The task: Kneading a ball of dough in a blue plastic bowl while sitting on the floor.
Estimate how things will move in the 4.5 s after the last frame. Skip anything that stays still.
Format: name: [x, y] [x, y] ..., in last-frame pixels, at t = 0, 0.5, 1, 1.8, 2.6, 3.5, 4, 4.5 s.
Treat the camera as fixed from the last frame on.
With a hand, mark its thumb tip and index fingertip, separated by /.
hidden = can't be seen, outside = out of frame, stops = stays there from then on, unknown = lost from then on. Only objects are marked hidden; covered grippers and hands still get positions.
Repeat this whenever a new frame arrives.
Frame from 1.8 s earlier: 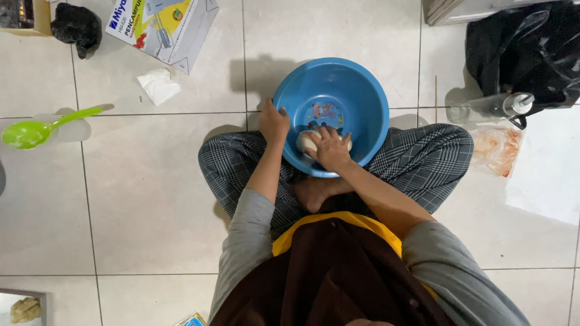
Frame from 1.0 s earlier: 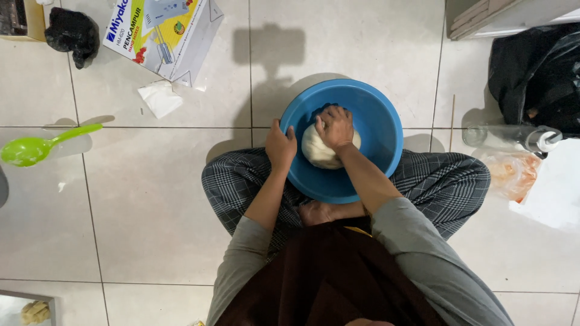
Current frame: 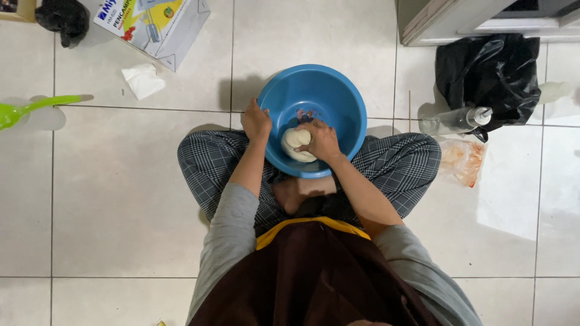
ball of white dough: [300, 144] [302, 118] [303, 123] [290, 134] [296, 130] [296, 124] stops
left hand: [266, 109]/[252, 100] [263, 113]/[247, 106] [268, 95]/[255, 88] [259, 93]/[256, 102] [279, 75]/[266, 87] [278, 76]/[265, 90] [279, 77]/[265, 90] [280, 84]/[266, 89]
right hand: [296, 152]/[298, 130] [299, 147]/[296, 134] [336, 111]/[329, 115] [279, 137]/[287, 124] [275, 127]/[277, 115] [281, 105]/[283, 99] stops

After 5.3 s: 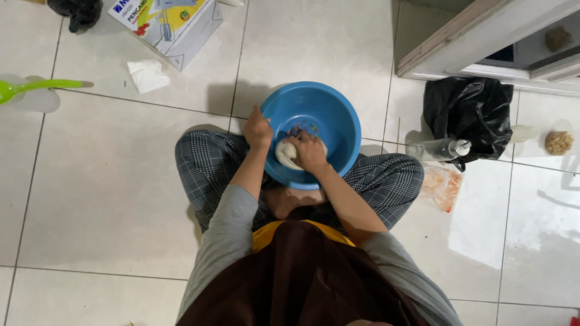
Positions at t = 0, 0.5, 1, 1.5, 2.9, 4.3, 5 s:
ball of white dough: [298, 152] [307, 131] [303, 141] [302, 146] [298, 143] [298, 148] [303, 171]
blue plastic bowl: [307, 135] [307, 131] [307, 130] [308, 132] [305, 140] [306, 147] [307, 146]
right hand: [292, 158]/[288, 139] [310, 136]/[311, 119] [299, 152]/[299, 150] [291, 128]/[295, 126] [282, 125]/[289, 120] [279, 121]/[284, 123] [286, 167]/[297, 164]

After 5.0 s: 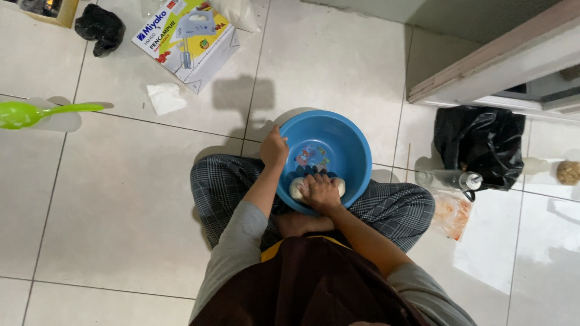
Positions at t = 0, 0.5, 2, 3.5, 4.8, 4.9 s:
ball of white dough: [316, 189] [311, 167] [307, 162] [310, 169] [307, 152] [306, 158]
blue plastic bowl: [319, 163] [318, 167] [315, 161] [310, 153] [314, 147] [314, 148]
left hand: [284, 136]/[274, 127] [283, 141]/[274, 132] [281, 136]/[271, 125] [273, 131]/[262, 132] [278, 129]/[267, 122] [278, 129]/[267, 121]
right hand: [299, 185]/[309, 183] [296, 138]/[303, 144] [299, 147]/[308, 141] [300, 191]/[302, 176] [292, 133]/[300, 135] [290, 145]/[301, 147]

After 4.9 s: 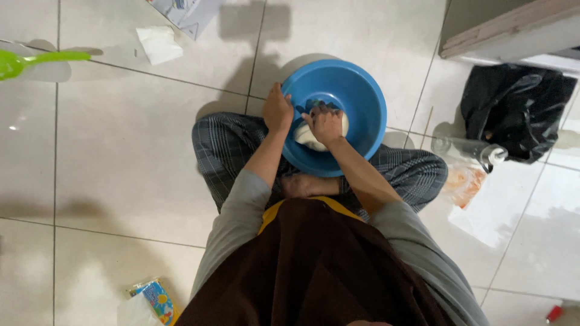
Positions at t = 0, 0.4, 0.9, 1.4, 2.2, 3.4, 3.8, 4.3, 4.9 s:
ball of white dough: [319, 129] [323, 139] [320, 134] [324, 133] [318, 145] [320, 141] [319, 144] [321, 127] [323, 127]
blue plastic bowl: [329, 118] [331, 115] [328, 134] [332, 135] [328, 128] [330, 119] [328, 121] stops
left hand: [288, 94]/[276, 84] [290, 90]/[278, 80] [289, 108]/[277, 99] [290, 108]/[277, 98] [288, 100]/[276, 89] [290, 92]/[278, 79] [289, 93]/[276, 82] stops
right hand: [302, 115]/[314, 115] [308, 147]/[308, 140] [305, 118]/[313, 114] [313, 101]/[318, 102] [290, 144]/[301, 127] [315, 119]/[321, 140] [301, 137]/[304, 127] [298, 110]/[302, 106] [303, 99]/[307, 97]

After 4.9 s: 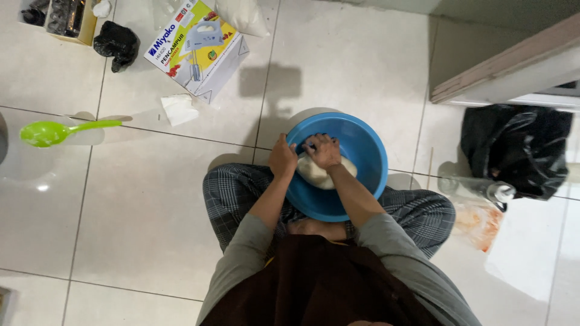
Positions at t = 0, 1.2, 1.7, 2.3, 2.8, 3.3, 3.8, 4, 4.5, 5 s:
ball of white dough: [324, 170] [327, 182] [316, 188] [319, 168] [323, 163] [328, 200] [329, 193] [328, 183] [328, 173] [330, 199]
blue plastic bowl: [333, 167] [332, 167] [333, 170] [335, 171] [336, 168] [338, 167] [339, 176] [338, 178] [338, 176] [341, 172]
left hand: [293, 143]/[282, 135] [292, 148]/[278, 137] [291, 152]/[279, 143] [293, 152]/[280, 144] [294, 149]/[280, 140] [296, 149]/[283, 140] [297, 156]/[285, 147] [297, 157]/[285, 149] [296, 155]/[284, 147] [299, 151]/[287, 142]
right hand: [304, 146]/[308, 145] [342, 166]/[342, 162] [301, 198]/[304, 184] [305, 156]/[310, 151] [316, 136]/[317, 137] [322, 183]/[332, 192] [307, 185]/[311, 180] [307, 168]/[311, 166] [313, 142]/[318, 145] [316, 209]/[315, 183]

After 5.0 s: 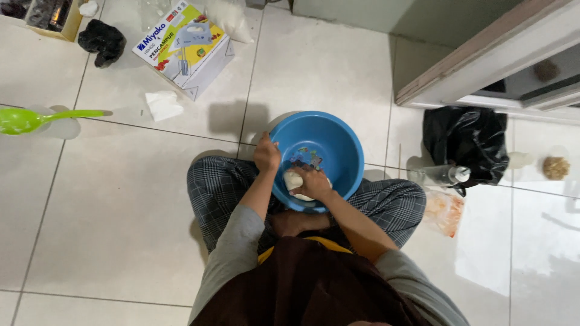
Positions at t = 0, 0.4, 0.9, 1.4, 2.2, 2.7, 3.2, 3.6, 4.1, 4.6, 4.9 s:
ball of white dough: [304, 184] [313, 162] [306, 178] [297, 173] [302, 167] [305, 179] [303, 173] [300, 165] [303, 167] [306, 179] [301, 173]
left hand: [275, 142]/[264, 134] [274, 144]/[263, 135] [272, 149]/[262, 140] [273, 147]/[262, 140] [277, 144]/[266, 135] [274, 143]/[262, 132] [288, 126]/[277, 118] [285, 131]/[276, 123] [285, 127]/[275, 117] [283, 128]/[272, 120] [281, 130]/[271, 122]
right hand: [291, 194]/[290, 169] [314, 164]/[328, 137] [298, 176]/[313, 176] [286, 162]/[289, 155] [294, 142]/[299, 137] [297, 162]/[310, 171] [296, 158]/[299, 165] [291, 137]/[296, 139] [291, 144]/[297, 144] [286, 180]/[296, 170] [286, 166]/[291, 163]

